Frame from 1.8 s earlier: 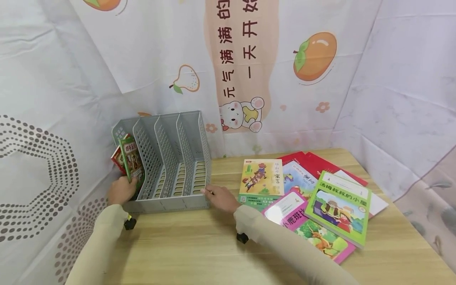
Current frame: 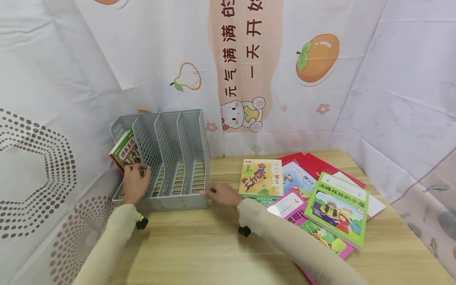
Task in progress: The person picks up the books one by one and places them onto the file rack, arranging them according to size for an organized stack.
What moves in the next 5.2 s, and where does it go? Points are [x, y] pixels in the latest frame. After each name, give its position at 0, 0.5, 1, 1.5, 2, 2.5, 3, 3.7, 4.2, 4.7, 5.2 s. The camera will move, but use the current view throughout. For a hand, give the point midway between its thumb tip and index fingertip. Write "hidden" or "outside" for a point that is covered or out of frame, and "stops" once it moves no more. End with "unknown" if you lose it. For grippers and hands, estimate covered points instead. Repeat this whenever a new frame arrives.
left hand: [149, 168] [185, 166] [203, 172] [219, 175] [232, 176] [243, 179] [254, 187] [269, 194] [275, 198] [284, 203] [286, 204]
right hand: [208, 196] [220, 185] [230, 180] [244, 177] [257, 177] [271, 175] [288, 176] [309, 183] [332, 190] [353, 198] [362, 217]

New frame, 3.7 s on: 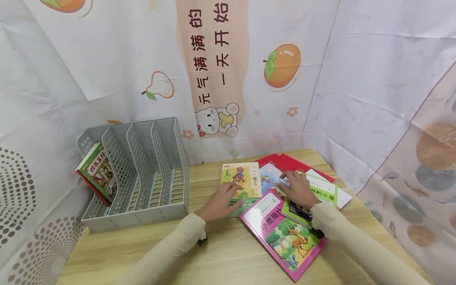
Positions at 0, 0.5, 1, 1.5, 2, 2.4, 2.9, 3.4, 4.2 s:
lime green storybook: [312, 201] [312, 201] [312, 201] [312, 204] [311, 203] [314, 197] [306, 186] [293, 186] [278, 187]
left hand: [248, 196] [253, 199] [261, 203] [263, 204] [264, 204] [263, 202] [266, 203] [270, 207] [271, 207]
right hand: [284, 182] [305, 186] [325, 192] [333, 209] [332, 220] [332, 208] [323, 198] [310, 195] [294, 196]

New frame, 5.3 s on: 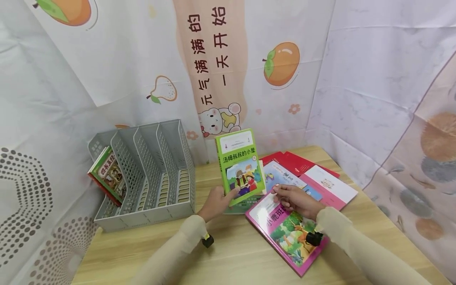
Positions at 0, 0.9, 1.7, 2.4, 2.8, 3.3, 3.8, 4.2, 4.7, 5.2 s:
lime green storybook: [240, 166] [211, 159] [180, 156] [164, 159] [158, 161] [155, 162] [153, 161] [151, 162] [150, 164] [147, 165]
left hand: [244, 191] [216, 185] [189, 185] [176, 190] [171, 191] [168, 193] [165, 193] [163, 194] [161, 196] [159, 197]
right hand: [278, 192] [260, 196] [244, 201] [231, 206] [222, 206] [211, 208] [204, 207] [196, 206] [193, 205] [192, 204]

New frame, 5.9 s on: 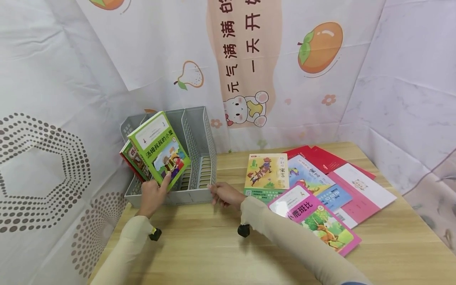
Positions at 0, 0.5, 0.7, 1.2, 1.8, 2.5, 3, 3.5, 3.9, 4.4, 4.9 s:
lime green storybook: [160, 151] [146, 151] [141, 151] [137, 153] [143, 153] [156, 156] stops
left hand: [171, 183] [158, 184] [154, 183] [150, 183] [152, 183] [161, 179] [159, 172] [159, 169] [163, 173] [182, 168] [196, 170]
right hand: [213, 192] [213, 192] [213, 192] [213, 193] [214, 193] [213, 194] [213, 193] [213, 193] [214, 192] [219, 184] [225, 179]

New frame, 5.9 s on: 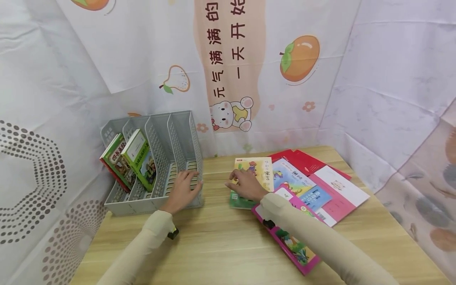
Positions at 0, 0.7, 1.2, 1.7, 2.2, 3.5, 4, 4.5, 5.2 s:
magenta Bambi storybook: [295, 229] [295, 229] [295, 229] [295, 229] [298, 228] [292, 218] [285, 189] [282, 191] [272, 181]
left hand: [204, 178] [219, 182] [232, 186] [247, 194] [263, 213] [264, 201] [276, 221] [276, 213] [265, 207]
right hand: [232, 182] [248, 183] [261, 183] [274, 183] [295, 192] [300, 199] [301, 178] [296, 179] [290, 185]

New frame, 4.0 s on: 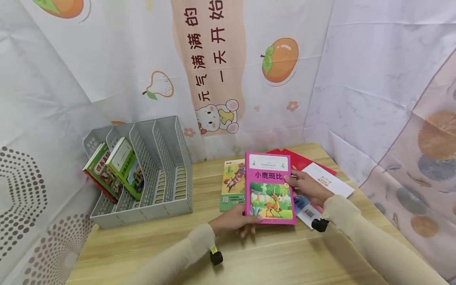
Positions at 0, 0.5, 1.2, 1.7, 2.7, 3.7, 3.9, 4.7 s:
magenta Bambi storybook: [269, 188] [266, 190] [256, 182] [245, 167] [215, 160] [197, 161] [194, 161] [175, 162]
left hand: [265, 221] [265, 213] [254, 207] [245, 193] [219, 191] [203, 192] [201, 191] [185, 193]
right hand: [288, 176] [284, 178] [278, 184] [270, 185] [259, 186] [250, 186] [247, 187] [235, 191]

